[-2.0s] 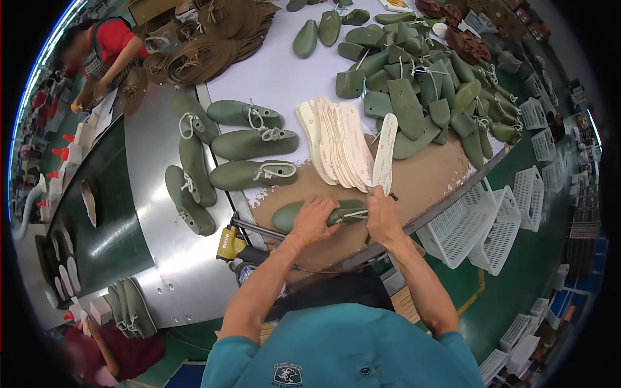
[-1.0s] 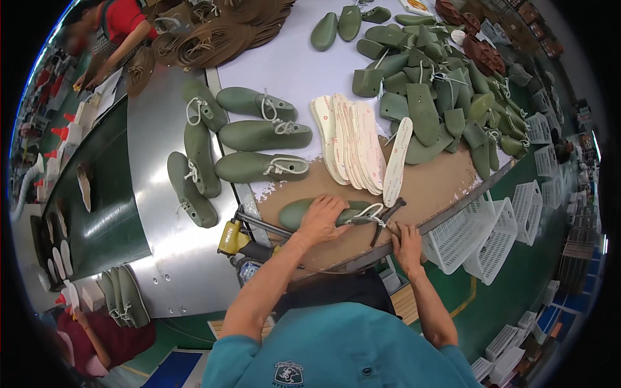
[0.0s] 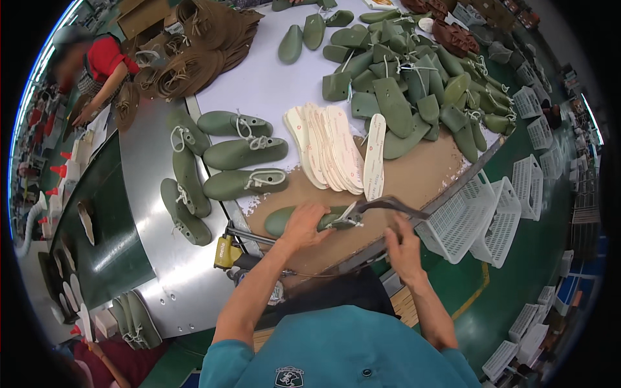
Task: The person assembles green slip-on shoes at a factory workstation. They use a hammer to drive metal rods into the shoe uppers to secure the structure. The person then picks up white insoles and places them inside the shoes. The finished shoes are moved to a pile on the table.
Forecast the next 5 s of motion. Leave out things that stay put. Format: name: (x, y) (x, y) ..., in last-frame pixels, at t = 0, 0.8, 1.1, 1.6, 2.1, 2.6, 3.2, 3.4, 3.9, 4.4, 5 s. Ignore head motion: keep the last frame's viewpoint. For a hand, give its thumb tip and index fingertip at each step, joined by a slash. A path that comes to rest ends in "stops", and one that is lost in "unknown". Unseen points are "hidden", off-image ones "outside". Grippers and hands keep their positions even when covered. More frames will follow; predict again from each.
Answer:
claw hammer with wooden handle: (396, 213) (412, 223) (379, 235) (417, 216) stops
green shoe last with white cord: (310, 220) (311, 222) (307, 222) (255, 204) stops
stack of pinkish-white insoles: (328, 148) (328, 148) (328, 148) (328, 148) (334, 147) (355, 152) (339, 241) (325, 212) (331, 232) (325, 234) (316, 232)
stack of cream printed insoles: (346, 149) (346, 149) (346, 149) (346, 149) (346, 147) (364, 154) (355, 236) (331, 220) (346, 239) stops
small bunch of cream printed insoles: (305, 145) (305, 145) (305, 145) (305, 145) (305, 145) (319, 139) stops
single cream printed insole: (375, 158) (375, 158) (375, 158) (381, 157) (356, 144) hidden hidden hidden hidden hidden hidden
left hand: (333, 229)/(329, 211) (328, 232)/(327, 213) (322, 234)/(321, 215) (282, 200)/(280, 175) (326, 171)/(305, 158) (337, 174)/(316, 152) (337, 261)/(332, 235) (332, 227)/(316, 212) (330, 248)/(330, 235) (317, 250)/(329, 241) (332, 259)/(323, 241)
right hand: (392, 235)/(400, 216) (389, 245)/(399, 230) (374, 244)/(374, 230) (370, 177)/(385, 165) (332, 193)/(355, 165) (364, 184)/(369, 173) (378, 238)/(381, 207) (343, 248)/(359, 212) (347, 269)/(351, 235) (332, 279)/(352, 236) (340, 271)/(342, 242)

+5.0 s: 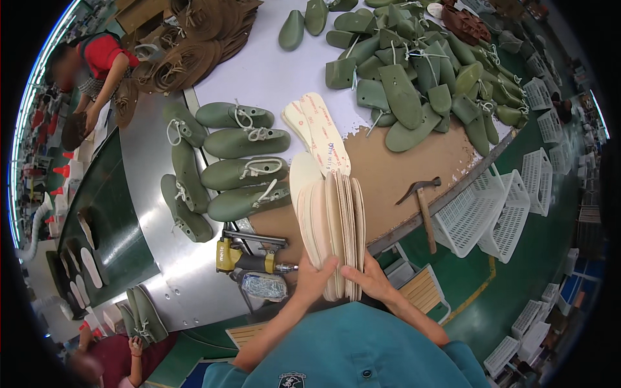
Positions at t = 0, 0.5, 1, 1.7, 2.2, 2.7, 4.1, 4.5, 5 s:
stack of pinkish-white insoles: (316, 229) (314, 227) (317, 230) (310, 236) (336, 230) (370, 238) (279, 243) (277, 230) (286, 237)
stack of cream printed insoles: (347, 236) (348, 234) (354, 234) (366, 227) (388, 176) stops
small bunch of cream printed insoles: (317, 134) (317, 134) (317, 134) (317, 134) (317, 134) (317, 134) (315, 134) (362, 162) (383, 179)
left hand: (334, 257)/(325, 237) (336, 257)/(321, 237) (324, 253)/(318, 238) (316, 258)/(307, 241) (334, 272)/(329, 251) (354, 256)/(354, 242) (300, 271)/(297, 244) (292, 264)/(297, 239) (296, 271)/(298, 247)
right hand: (341, 270)/(344, 238) (342, 268)/(342, 238) (342, 268)/(342, 238) (367, 251)/(354, 238) (383, 182)/(368, 170) (399, 177)/(375, 175) (331, 178)/(330, 151) (392, 183)/(397, 163) (389, 156)/(402, 139)

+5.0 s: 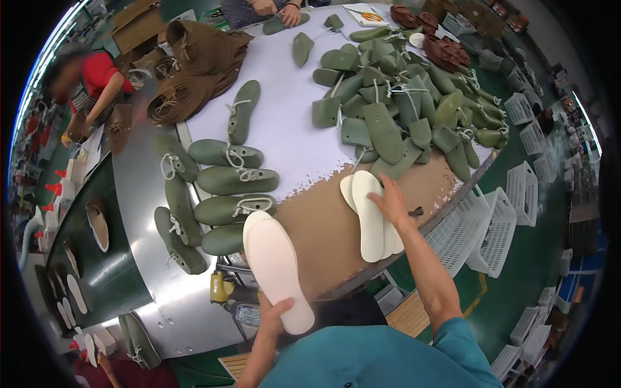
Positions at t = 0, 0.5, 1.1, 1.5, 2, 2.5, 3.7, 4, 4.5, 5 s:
green shoe last with white cord: (231, 239) (231, 239) (231, 239) (231, 239) (231, 239) (231, 239) (196, 234) (193, 234) (178, 233) (178, 233)
green shoe last with white cord: (179, 242) (179, 242) (179, 242) (166, 229) (152, 216) (157, 226) (142, 209) stops
green shoe last with white cord: (181, 210) (181, 210) (181, 210) (181, 208) (173, 208) (176, 218) (157, 195) (159, 191) (171, 174) (175, 175)
stack of pinkish-white insoles: (278, 272) (180, 330) (180, 318) stops
stack of cream printed insoles: (387, 228) (359, 231) (344, 236) (344, 242) (343, 238) (364, 216) (367, 222) stops
small bunch of cream printed insoles: (368, 214) (347, 231) (340, 236) (340, 241) (339, 237) (363, 214) (367, 220) stops
left hand: (289, 302)/(289, 280) (180, 333)/(179, 327) (209, 286)/(188, 281) (200, 229)/(170, 236) (179, 230)/(169, 236) (184, 245)/(176, 249) (165, 219)/(148, 217) (163, 194)/(151, 185) (187, 149)/(169, 155) (244, 213)/(226, 197)
right hand: (373, 192)/(386, 175) (356, 237)/(369, 206) (350, 258)/(361, 223) (346, 265)/(361, 232) (353, 262)/(367, 230) (369, 243)/(381, 223) (221, 256)/(217, 235) (221, 257)/(209, 235) (203, 257)/(195, 234) (252, 191)/(239, 174)

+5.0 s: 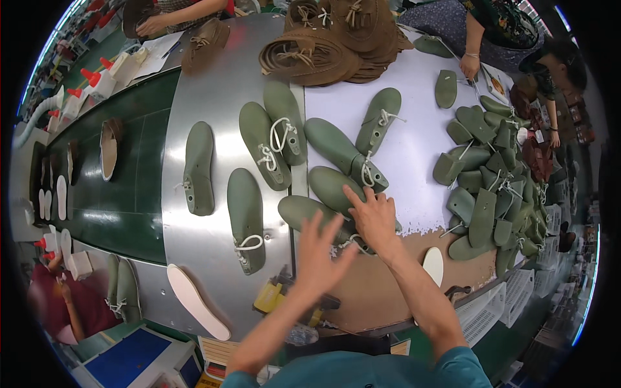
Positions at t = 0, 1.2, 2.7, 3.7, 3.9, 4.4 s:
green shoe last with white cord: (315, 220) (314, 250) (283, 232) (289, 244) stops
green shoe last with white cord: (349, 197) (379, 219) (325, 225) (319, 235) stops
green shoe last with white cord: (345, 153) (342, 148) (336, 139) stops
green two-piece shoe last with cord: (482, 217) (482, 217) (482, 217) (402, 281) (362, 300) (365, 306)
left hand: (351, 243)/(337, 214) (358, 223)/(350, 200) (321, 251)/(294, 227) (397, 281)/(382, 247) (379, 309)/(372, 276) (384, 343)/(394, 319)
right hand: (355, 213)/(351, 189) (348, 167)/(349, 146) (325, 257)/(327, 242) (391, 288)/(399, 258) (372, 305)/(371, 286) (364, 261)/(366, 261)

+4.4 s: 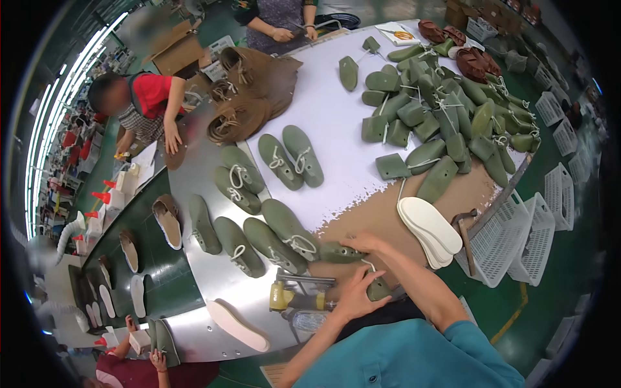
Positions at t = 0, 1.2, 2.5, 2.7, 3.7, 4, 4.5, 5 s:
green two-piece shoe last with cord: (364, 275) (374, 266) (372, 264) (370, 264) (372, 263) (370, 264) (368, 258) (366, 263)
left hand: (387, 297)/(383, 271) (403, 267)/(393, 249) (390, 266)/(384, 253) (388, 267)/(382, 253) (390, 266)/(385, 252) (391, 266)/(384, 251) (411, 299)/(412, 288) (411, 296)/(409, 296)
right hand: (343, 238)/(352, 240) (436, 235)/(416, 235) (412, 253)/(410, 248) (406, 256)/(406, 252) (407, 244)/(407, 238) (409, 245)/(410, 241) (423, 284)/(417, 287) (441, 270)/(444, 264)

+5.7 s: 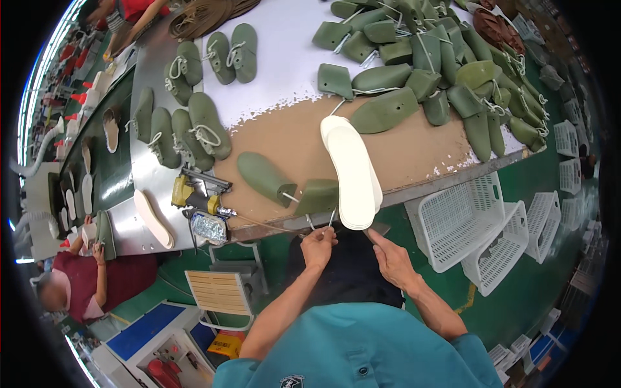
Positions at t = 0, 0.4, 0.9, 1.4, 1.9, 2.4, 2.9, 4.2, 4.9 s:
claw hammer with wooden handle: (376, 231) (357, 208) (313, 229) (346, 227) (356, 233) (368, 240) (356, 240) (403, 177) (403, 177)
green two-piece shoe last with cord: (286, 188) (282, 185) (277, 182) (282, 180) (284, 182) (284, 180) (280, 182) (272, 179) (257, 163)
small bunch of cream printed insoles: (349, 172) (325, 174) (319, 169) (352, 149) stops
left hand: (331, 228)/(332, 229) (325, 226)/(325, 227) (321, 227)/(318, 229) (328, 229)/(329, 231) (329, 229)/(328, 232) (329, 227)/(330, 231) (327, 228)/(331, 232) (317, 227)/(316, 220) (290, 176)/(289, 158)
right hand: (378, 247)/(375, 229) (367, 234)/(364, 214) (350, 246)/(338, 226) (364, 243)/(355, 229) (365, 250)/(354, 237) (367, 246)/(359, 237) (364, 245)/(354, 235) (311, 215)/(307, 210) (295, 160)/(301, 149)

